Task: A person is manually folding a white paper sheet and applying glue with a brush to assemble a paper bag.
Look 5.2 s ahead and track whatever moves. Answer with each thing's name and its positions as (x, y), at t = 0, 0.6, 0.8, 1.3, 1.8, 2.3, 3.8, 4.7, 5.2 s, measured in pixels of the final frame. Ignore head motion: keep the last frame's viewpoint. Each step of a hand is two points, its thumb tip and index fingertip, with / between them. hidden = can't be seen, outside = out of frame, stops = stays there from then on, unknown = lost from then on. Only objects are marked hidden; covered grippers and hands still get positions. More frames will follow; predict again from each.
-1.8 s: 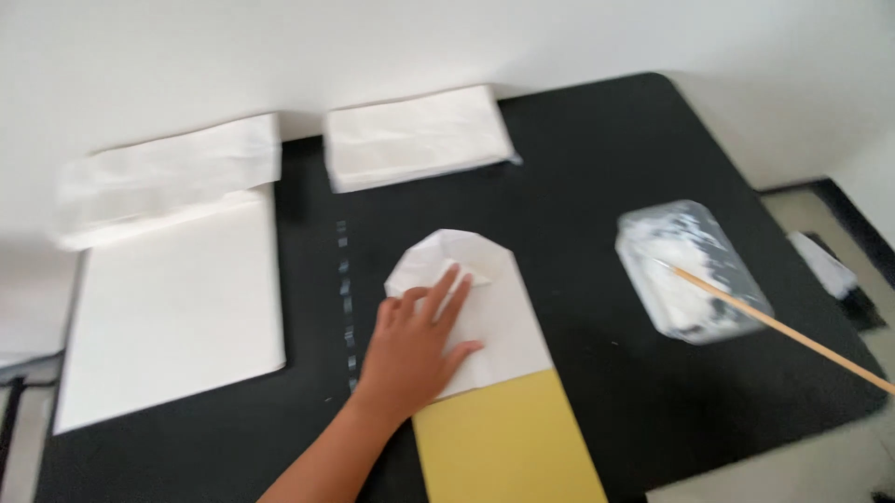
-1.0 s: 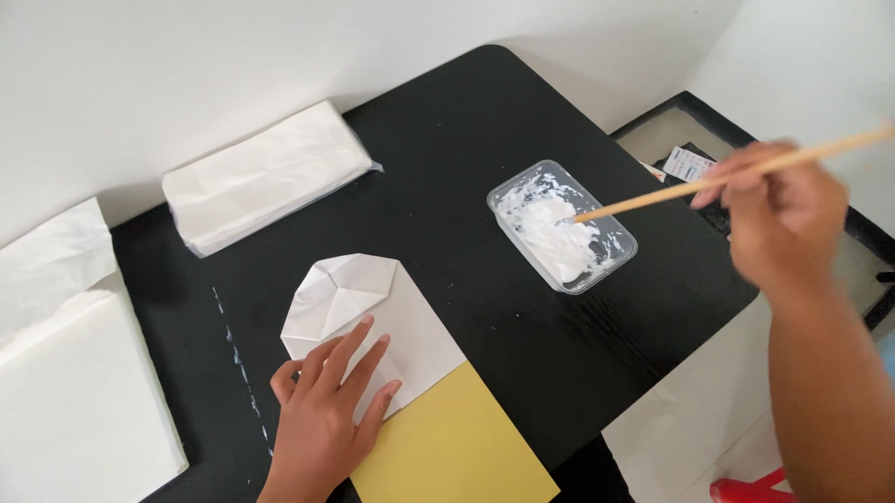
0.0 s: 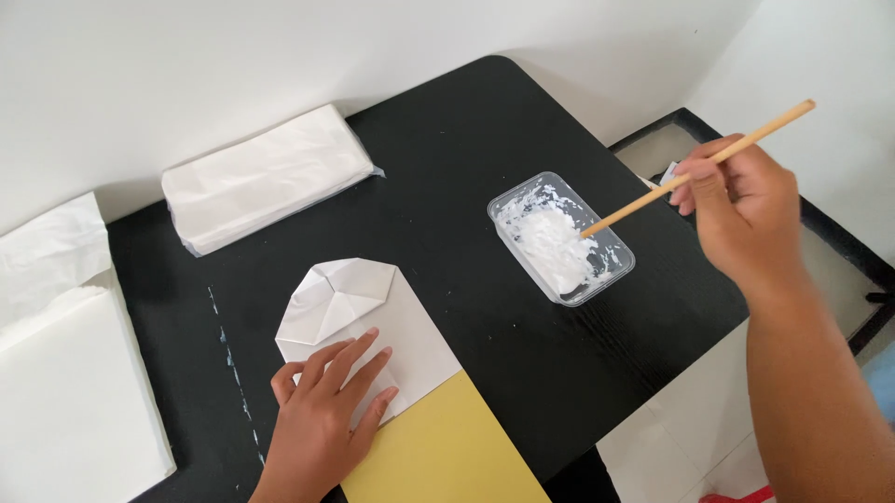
long wooden glue brush: (685, 177) (703, 179) (717, 176) (701, 183) (718, 181) (723, 202) (715, 211) stops
right hand: (696, 155)/(680, 174) (721, 150)/(702, 172) (737, 145)/(716, 170) (688, 178)/(677, 187) (704, 176)/(691, 187) (726, 184)/(710, 196) (687, 211)/(676, 214) (695, 208)/(684, 206) (694, 206)/(687, 203)

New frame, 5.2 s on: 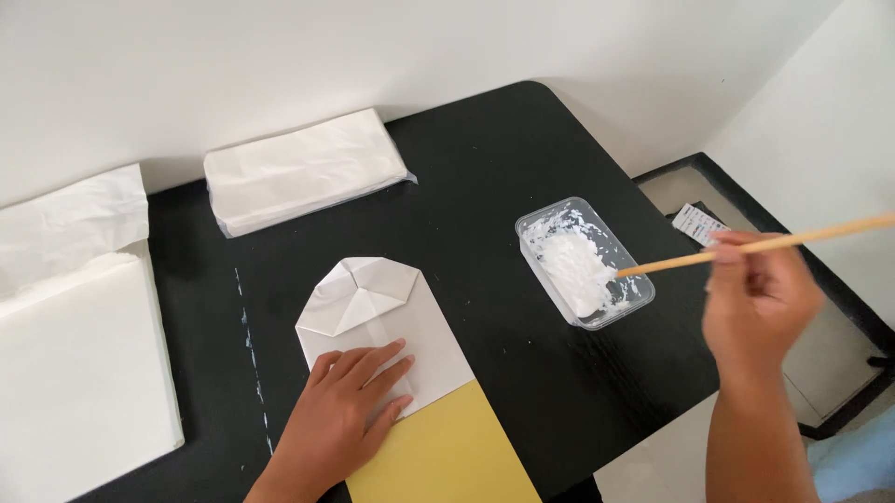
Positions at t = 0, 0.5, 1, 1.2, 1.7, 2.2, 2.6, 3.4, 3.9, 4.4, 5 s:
long wooden glue brush: (751, 247) (745, 245) (745, 245) (744, 247) (655, 201) (418, 149) (404, 166) (382, 173) (375, 179) (366, 189) (357, 203)
folded white paper bag with yellow insert: (414, 383) (414, 382) (414, 383) (415, 384) (396, 401) (407, 398) (400, 397) stops
left hand: (404, 399)/(411, 361) (406, 398)/(411, 360) (408, 401)/(411, 361) (408, 401)/(410, 360) (412, 417)/(398, 347) (365, 359)/(342, 315) (381, 364)/(337, 310) (404, 358)/(357, 300) (403, 355)/(356, 303) (403, 355)/(353, 312) (394, 357)/(358, 317)
right hand: (727, 242)/(719, 239) (725, 239)/(717, 241) (729, 241)/(720, 238) (730, 239)/(722, 241) (710, 180)/(685, 178) (433, 104)/(434, 117) (421, 119)/(423, 129) (358, 175)/(368, 181) (348, 190)/(357, 196) (341, 200)/(344, 204) (327, 216)/(326, 216)

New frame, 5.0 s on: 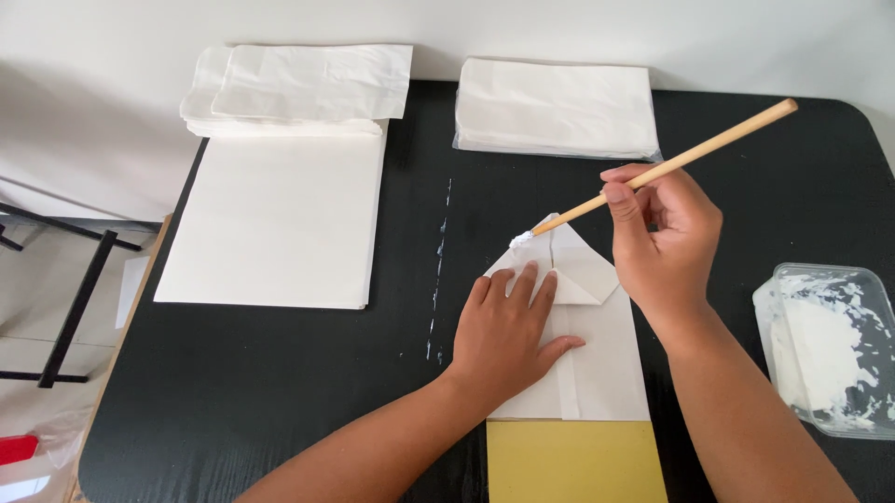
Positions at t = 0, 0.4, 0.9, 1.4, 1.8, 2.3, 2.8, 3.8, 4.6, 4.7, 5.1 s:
long wooden glue brush: (654, 173) (660, 176) (701, 165) (718, 161) (681, 162) (686, 159) (687, 155) (704, 153) (706, 151) (693, 154) (722, 147)
left hand: (580, 339)/(550, 280) (581, 339)/(550, 275) (581, 339)/(550, 275) (579, 338)/(547, 271) (579, 336)/(548, 261) (578, 334)/(563, 266) stops
right hand: (612, 174)/(607, 172) (612, 184)/(607, 184) (645, 170)/(639, 169) (661, 167)/(656, 164) (636, 171)/(632, 168) (646, 164)/(638, 166) (654, 158)/(644, 161) (702, 137)/(685, 160) (698, 140)/(682, 156) (679, 143)/(666, 163) (711, 136)/(693, 155)

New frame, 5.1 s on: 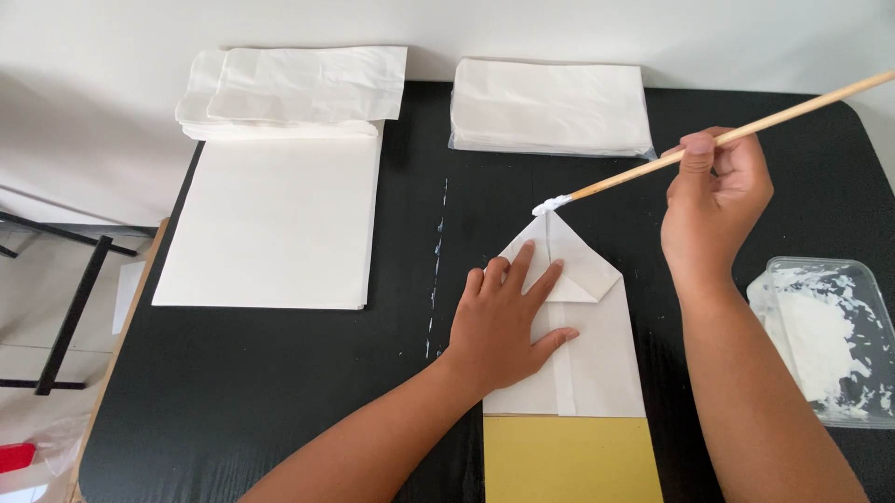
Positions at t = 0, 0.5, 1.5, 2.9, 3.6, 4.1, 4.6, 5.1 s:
long wooden glue brush: (713, 142) (727, 139) (738, 135) stops
left hand: (575, 329)/(559, 263) (574, 330)/(559, 263) (572, 322)/(546, 258) (560, 308)/(551, 313) (560, 309)/(555, 312) (548, 304)/(578, 287) (536, 302)/(580, 287) (569, 324)/(572, 273)
right hand: (703, 131)/(685, 150) (713, 126)/(697, 143) (723, 123)/(705, 140) (727, 123)/(709, 137) (726, 126)/(705, 138) (727, 123)/(707, 137) stops

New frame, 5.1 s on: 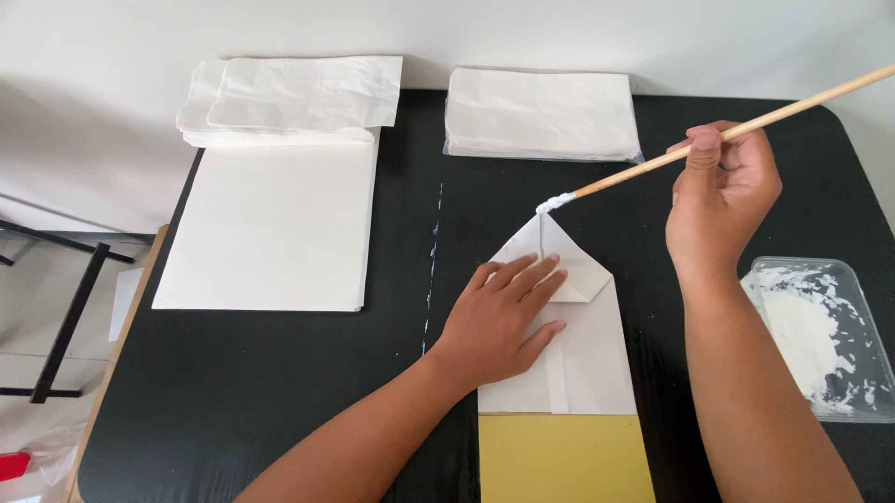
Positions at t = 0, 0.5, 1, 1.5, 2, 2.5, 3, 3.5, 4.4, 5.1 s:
long wooden glue brush: (719, 138) (679, 147) (697, 140) (698, 138) (674, 144) (674, 147) (664, 150) (688, 145) (674, 148) (689, 154)
left hand: (561, 323)/(563, 273) (565, 327)/(551, 263) (564, 328)/(556, 264) (573, 326)/(560, 262) (583, 311)/(554, 257) stops
right hand: (711, 125)/(691, 140) (663, 141)/(652, 150) (688, 129)/(673, 140) (689, 127)/(674, 135) (662, 135)/(648, 141) (661, 139)/(649, 146) (650, 145)/(640, 152) (671, 139)/(661, 145) (662, 141)/(655, 149) (668, 159)/(667, 142)

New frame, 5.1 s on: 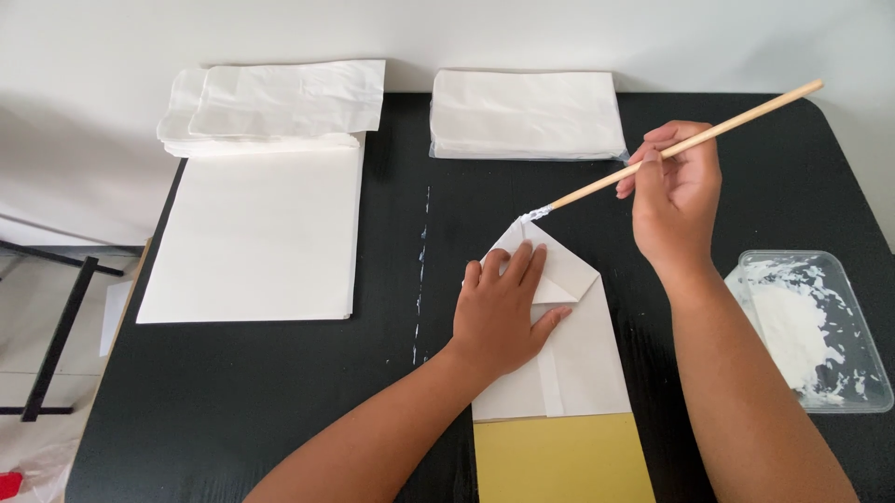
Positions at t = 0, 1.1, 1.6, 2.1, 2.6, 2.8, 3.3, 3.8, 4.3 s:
long wooden glue brush: (671, 151) (671, 156) (670, 166) (697, 181) (695, 190) (689, 196) (706, 195) (696, 199) (717, 208)
right hand: (652, 156)/(650, 139) (645, 164)/(645, 148) (638, 176)/(641, 163) (666, 189)/(669, 169) (664, 197)/(667, 182) (660, 202)/(660, 189) (674, 199)/(678, 188) (665, 203)/(669, 191) (689, 205)/(691, 196)

